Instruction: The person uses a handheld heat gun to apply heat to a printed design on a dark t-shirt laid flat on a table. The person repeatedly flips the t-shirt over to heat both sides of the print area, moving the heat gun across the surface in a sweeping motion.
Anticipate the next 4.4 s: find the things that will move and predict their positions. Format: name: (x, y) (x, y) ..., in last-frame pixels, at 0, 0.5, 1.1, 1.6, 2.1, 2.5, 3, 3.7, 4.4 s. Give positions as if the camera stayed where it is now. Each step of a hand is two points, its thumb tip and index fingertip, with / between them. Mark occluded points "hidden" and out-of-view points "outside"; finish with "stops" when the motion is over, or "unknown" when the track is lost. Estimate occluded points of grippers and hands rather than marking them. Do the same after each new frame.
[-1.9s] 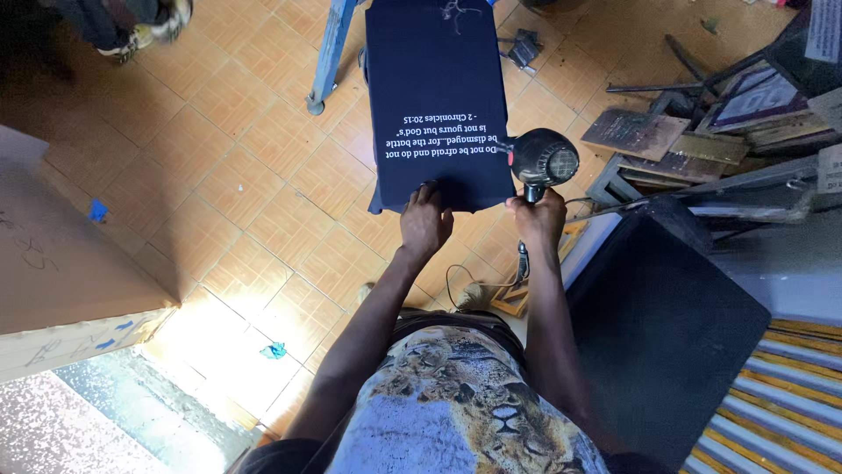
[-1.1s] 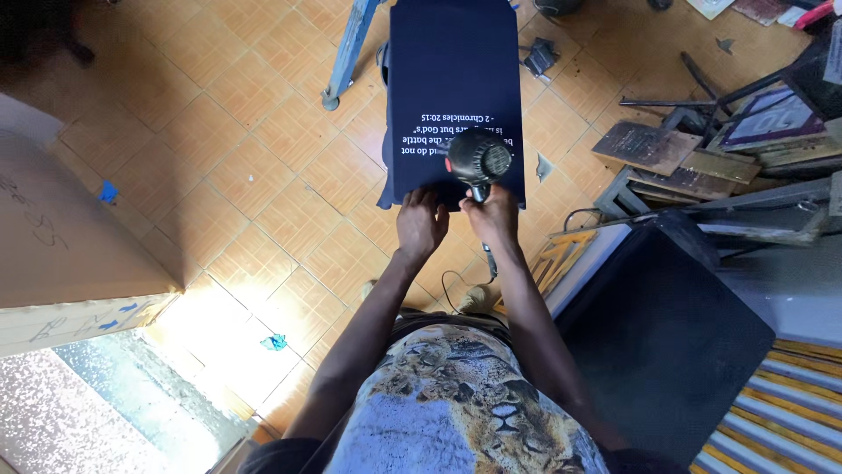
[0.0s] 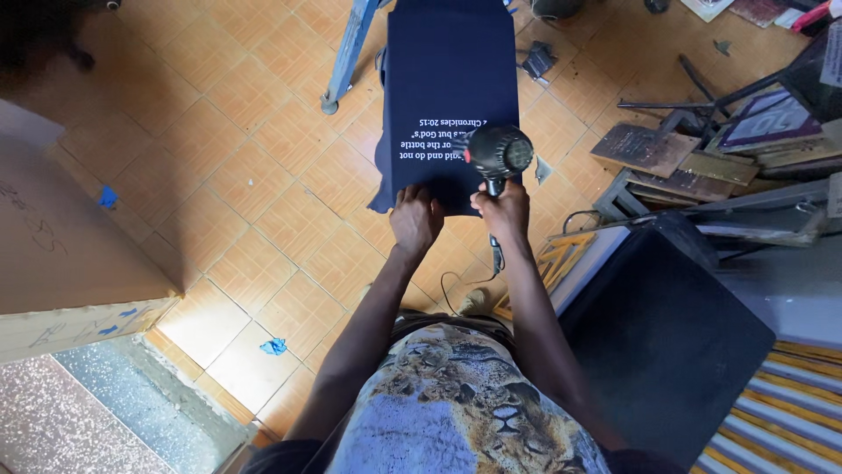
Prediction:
black handheld heat gun: (497, 153) (548, 153) (509, 136) (443, 140) (468, 129) (519, 131) (522, 148) (446, 142) (541, 159)
right hand: (474, 196)/(475, 190) (513, 193)/(517, 189) (486, 181)/(486, 175) (436, 184)/(437, 178) (447, 169)/(448, 164) (483, 172)/(486, 165) (489, 188)/(492, 182) (434, 184)/(436, 178) (506, 198)/(511, 195)

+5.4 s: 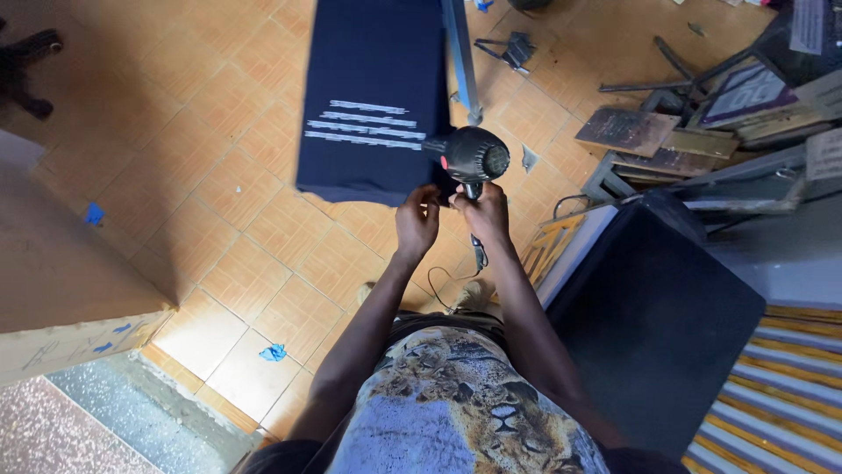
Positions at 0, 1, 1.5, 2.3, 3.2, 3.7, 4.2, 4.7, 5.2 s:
black handheld heat gun: (472, 157) (479, 177) (523, 164) (554, 153) (520, 145) (485, 146) (439, 147) (437, 130) (461, 130)
navy t-shirt with white text: (372, 95) (123, 19) outside hidden hidden hidden hidden hidden hidden
navy t-shirt with white text: hidden (605, 64) (504, 88) (451, 102) stops
left hand: (432, 200)/(436, 189) (456, 183)/(464, 189) (486, 195)/(489, 185) (464, 212)/(454, 188) (452, 208)/(443, 187) (443, 204)/(434, 186) (435, 202)/(427, 191) (434, 203)/(426, 192) (447, 200)/(438, 184)
right hand: (456, 197)/(456, 193) (455, 211)/(459, 208) (487, 193)/(494, 185) (518, 179)/(522, 183) (491, 181)/(495, 183) (462, 187)/(466, 187) (430, 189)/(434, 188) (428, 173)/(430, 174) (449, 174)/(452, 173)

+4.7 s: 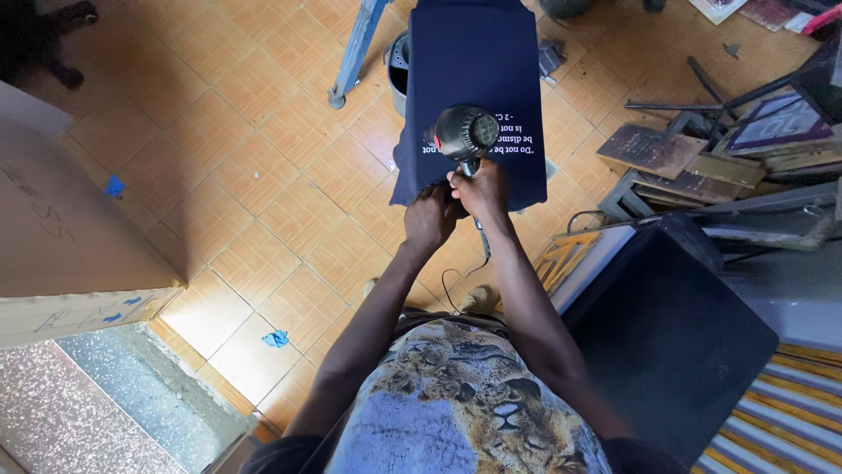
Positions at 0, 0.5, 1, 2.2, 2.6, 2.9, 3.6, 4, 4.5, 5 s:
black handheld heat gun: (464, 134) (488, 137) (537, 139) (538, 123) (493, 127) (459, 125) (494, 112) (540, 112) (511, 130) (458, 146)
navy t-shirt with white text: (475, 105) (475, 105) (470, 104) (466, 106) (468, 106) (467, 107) (466, 107) (465, 107) (465, 107) (385, 95)
left hand: (453, 207)/(446, 195) (467, 205)/(459, 188) (476, 206)/(469, 187) (463, 208)/(454, 191) (458, 207)/(448, 190) (448, 205)/(440, 190) (457, 209)/(448, 189) (468, 213)/(459, 192) (469, 217)/(460, 195) (463, 218)/(457, 205)
right hand: (451, 177)/(453, 178) (471, 179)/(474, 179) (507, 178)/(510, 179) (508, 165)/(510, 168) (471, 168)/(474, 170) (442, 166)/(446, 167) (470, 152)/(471, 154) (507, 150)/(511, 154) (486, 170)/(490, 170) (447, 188)/(450, 184)

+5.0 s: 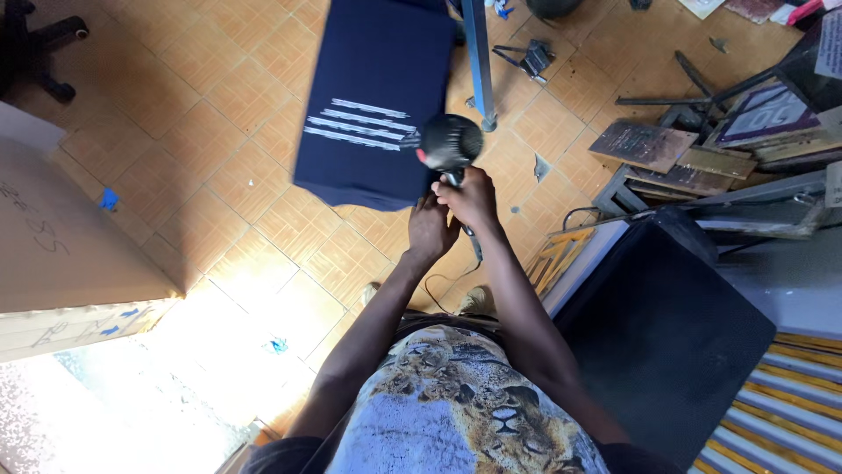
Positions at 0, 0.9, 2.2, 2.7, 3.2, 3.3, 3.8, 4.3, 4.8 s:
black handheld heat gun: (447, 145) (517, 169) (563, 163) (551, 155) (539, 151) (534, 152) (480, 148) (427, 140) (471, 137)
navy t-shirt with white text: (374, 97) (172, 27) hidden hidden hidden hidden hidden hidden hidden
navy t-shirt with white text: hidden (635, 77) (460, 106) stops
left hand: (456, 217)/(450, 204) (494, 170)/(497, 177) (491, 195)/(478, 184) (487, 208)/(478, 190) (484, 207)/(476, 191) (483, 207)/(475, 192) (461, 201)/(453, 190) (428, 187)/(435, 170) (450, 194)/(457, 166)
right hand: (438, 187)/(441, 183) (488, 194)/(494, 190) (527, 194)/(535, 196) (519, 189)/(525, 190) (505, 183)/(511, 188) (506, 187)/(510, 188) (467, 190)/(467, 187) (427, 179)/(433, 173) (460, 173)/(465, 172)

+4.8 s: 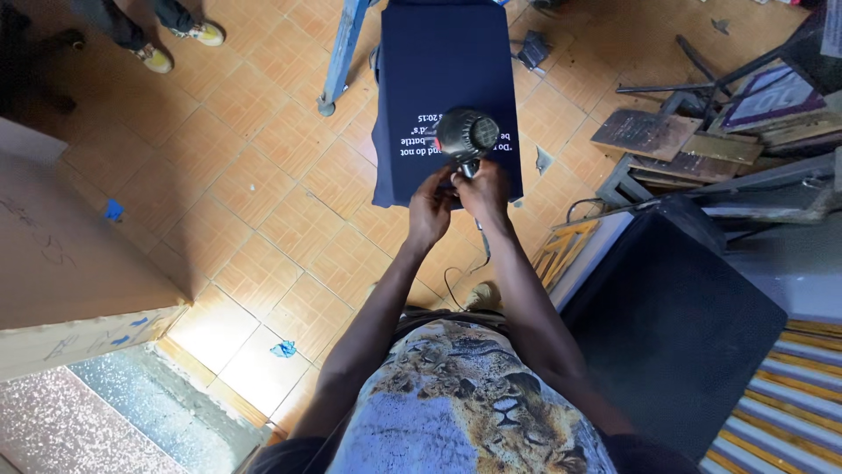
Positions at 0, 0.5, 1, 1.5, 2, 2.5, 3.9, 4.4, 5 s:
black handheld heat gun: (466, 137) (534, 139) (542, 124) (475, 125) (427, 121) (480, 107) (466, 138) (510, 144) (439, 162)
navy t-shirt with white text: (447, 105) (448, 104) (446, 102) (444, 105) (441, 104) (440, 104) (439, 106) (440, 105) (331, 94)
left hand: (447, 196)/(453, 168) (466, 201)/(462, 179) (470, 204)/(463, 183) (461, 204)/(457, 186) (445, 202)/(443, 197) (446, 200)/(444, 188) (439, 200)/(435, 183) (435, 196)/(428, 179) (428, 197)/(435, 193)
right hand: (456, 174)/(462, 173) (503, 177)/(507, 178) (514, 165)/(519, 163) (463, 165)/(468, 165) (425, 160)/(429, 160) (458, 148)/(465, 149) (452, 173)/(458, 176) (491, 180)/(502, 181) (426, 195)/(427, 191)

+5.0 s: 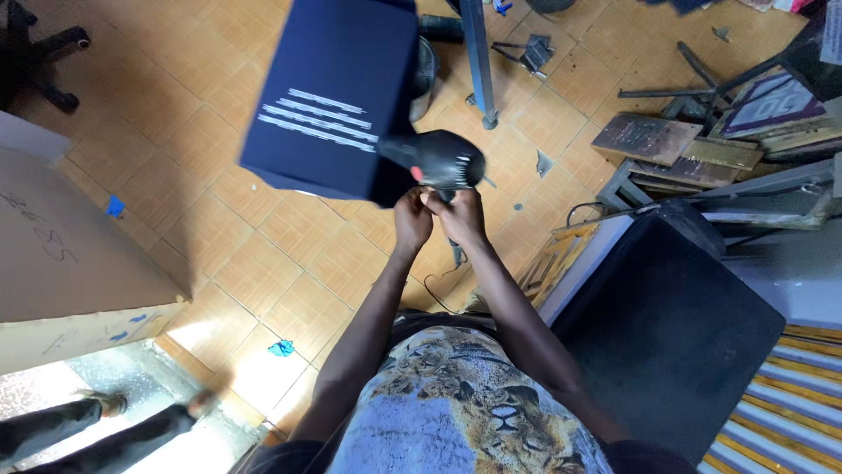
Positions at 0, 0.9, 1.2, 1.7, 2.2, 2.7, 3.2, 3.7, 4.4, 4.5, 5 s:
black handheld heat gun: (442, 161) (504, 183) (507, 181) (534, 154) (545, 110) (489, 110) (445, 111) (498, 119) (539, 117) (537, 120) (485, 119)
navy t-shirt with white text: (335, 92) (167, 3) outside hidden hidden hidden hidden hidden hidden hidden hidden
navy t-shirt with white text: hidden (624, 75) (561, 85) (466, 96) (456, 101) stops
left hand: (430, 196)/(437, 192) (474, 181)/(478, 187) (477, 181)/(483, 187) (492, 166)/(494, 165) (490, 192)/(487, 173) (477, 156)/(476, 141) (446, 148)/(449, 135) (491, 156)/(490, 139) (495, 184)/(494, 165) (491, 184)/(491, 167) (474, 181)/(475, 159)
right hand: (428, 193)/(430, 189) (476, 205)/(484, 201) (477, 204)/(495, 190) (498, 179)/(504, 178) (510, 149)/(518, 147) (473, 153)/(478, 145) (443, 154)/(448, 145) (481, 157)/(482, 158) (514, 165)/(529, 163) (512, 167)/(526, 162) (471, 167)/(481, 164)

